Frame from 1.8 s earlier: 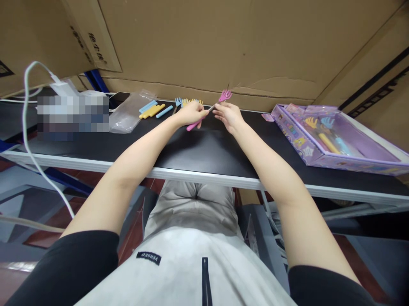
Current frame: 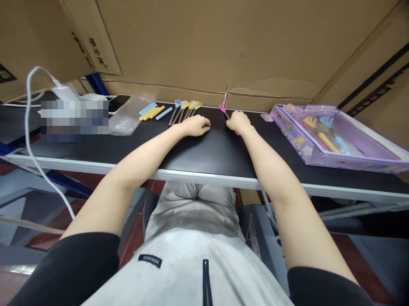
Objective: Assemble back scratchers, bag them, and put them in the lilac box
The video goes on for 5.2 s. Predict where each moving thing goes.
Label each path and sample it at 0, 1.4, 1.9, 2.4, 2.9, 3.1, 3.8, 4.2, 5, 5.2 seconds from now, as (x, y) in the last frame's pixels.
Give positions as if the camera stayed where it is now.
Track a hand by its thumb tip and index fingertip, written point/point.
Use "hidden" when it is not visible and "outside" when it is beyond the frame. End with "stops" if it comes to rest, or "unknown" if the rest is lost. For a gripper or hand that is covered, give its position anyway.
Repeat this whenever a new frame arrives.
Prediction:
clear plastic sleeve bag: hidden hidden hidden hidden (161, 115) (181, 115) (197, 115) (195, 114) (187, 113) (187, 114)
right hand: (222, 123)/(225, 118) (231, 120)/(235, 122) (231, 120)/(235, 122) (231, 120)/(235, 123) (230, 120)/(234, 122) (230, 120)/(234, 121) (197, 130)/(200, 105) (206, 114)/(205, 113) (205, 122)/(206, 117) (207, 121)/(206, 114)

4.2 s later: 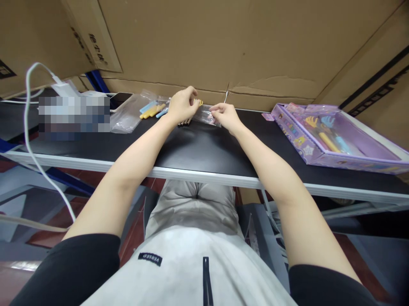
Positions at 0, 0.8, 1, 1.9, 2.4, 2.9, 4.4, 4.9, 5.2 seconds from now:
clear plastic sleeve bag: (196, 113) (188, 111) (188, 112) (189, 113) (192, 113) (192, 112) (192, 114) (183, 109) (181, 109)
left hand: (200, 104)/(198, 96) (200, 119)/(206, 115) (200, 121)/(205, 114) (200, 123)/(207, 116) (192, 117)/(198, 113) (188, 118)/(192, 113) (203, 123)/(202, 117) (186, 114)/(186, 110) (183, 113)/(183, 111)
right hand: (207, 113)/(206, 111) (206, 121)/(207, 115) (208, 120)/(207, 113) (204, 121)/(211, 119) (204, 119)/(217, 116) (207, 118)/(222, 115) (210, 114)/(207, 114) (229, 121)/(233, 121) (236, 124)/(237, 121)

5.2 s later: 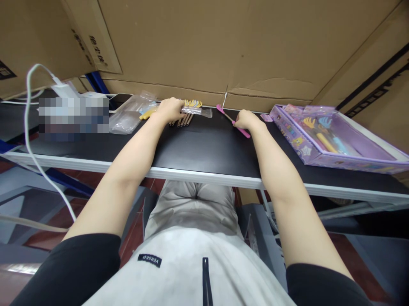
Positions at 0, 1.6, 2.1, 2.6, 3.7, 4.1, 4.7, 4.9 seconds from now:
pink telescopic back scratcher: (233, 122) hidden (226, 109) (220, 111) (206, 114) (198, 116) (195, 115) (193, 114)
clear plastic sleeve bag: (180, 110) (178, 108) (178, 108) (180, 111) (183, 112) stops
left hand: (183, 114)/(182, 111) (179, 113)/(179, 110) (179, 113)/(180, 110) (184, 115)/(184, 112) (188, 117)/(188, 114) (191, 119)/(193, 114) (188, 116)/(189, 114) (188, 116)/(190, 114)

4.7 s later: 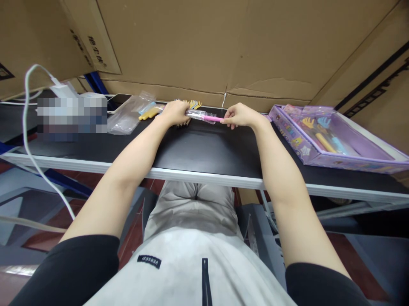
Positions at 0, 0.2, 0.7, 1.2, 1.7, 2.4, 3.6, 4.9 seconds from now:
pink telescopic back scratcher: (194, 116) (192, 115) (188, 113) (185, 113) (185, 114) (189, 117) (205, 116) (196, 123)
clear plastic sleeve bag: (186, 113) (186, 113) (188, 113) (187, 113) (186, 114) (189, 117) (205, 118) (198, 122)
left hand: (187, 116)/(189, 115) (188, 116)/(190, 115) (190, 116)/(192, 115) (189, 118)/(192, 115) (189, 118)/(193, 116) (193, 121)/(196, 121) (194, 113)/(197, 104) (193, 126)/(199, 119)
right hand: (214, 125)/(223, 123) (212, 123)/(222, 121) (205, 120)/(216, 118) (208, 121)/(210, 119) (210, 125)/(212, 124) (208, 117)/(214, 120) (203, 116)/(205, 119) (225, 124)/(228, 121)

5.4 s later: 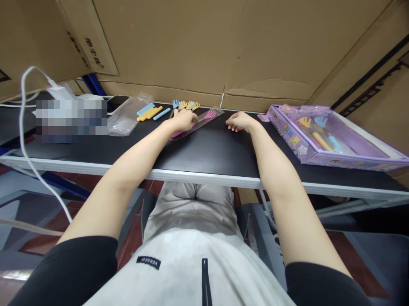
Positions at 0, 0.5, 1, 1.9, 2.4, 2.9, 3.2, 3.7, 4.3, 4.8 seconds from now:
small lilac label card: hidden hidden hidden (261, 117) (259, 117) (258, 117) (257, 117) (243, 116) (241, 118) (235, 121)
right hand: (225, 126)/(227, 123) (261, 113)/(255, 112) (261, 119)/(269, 116) (260, 119)/(265, 116) (266, 116)/(266, 115) (259, 117)/(262, 117) (261, 112)/(261, 111) (243, 121)/(242, 119) (240, 121)/(240, 121) (235, 124)/(235, 123)

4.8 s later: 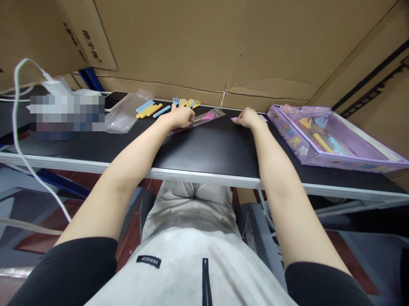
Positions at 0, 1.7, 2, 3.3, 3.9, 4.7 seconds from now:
pink telescopic back scratcher: (193, 122) (196, 125) (195, 125) (185, 127) stops
clear plastic sleeve bag: (196, 121) (198, 124) (198, 124) (190, 126) stops
small lilac label card: (236, 120) (231, 111) (231, 111) (234, 108) (232, 112) (231, 112)
left hand: (186, 124)/(192, 126) (187, 125)/(195, 126) (186, 126)/(194, 127) (233, 124)/(228, 113) stops
right hand: (236, 123)/(236, 121) (229, 113)/(228, 111) unknown

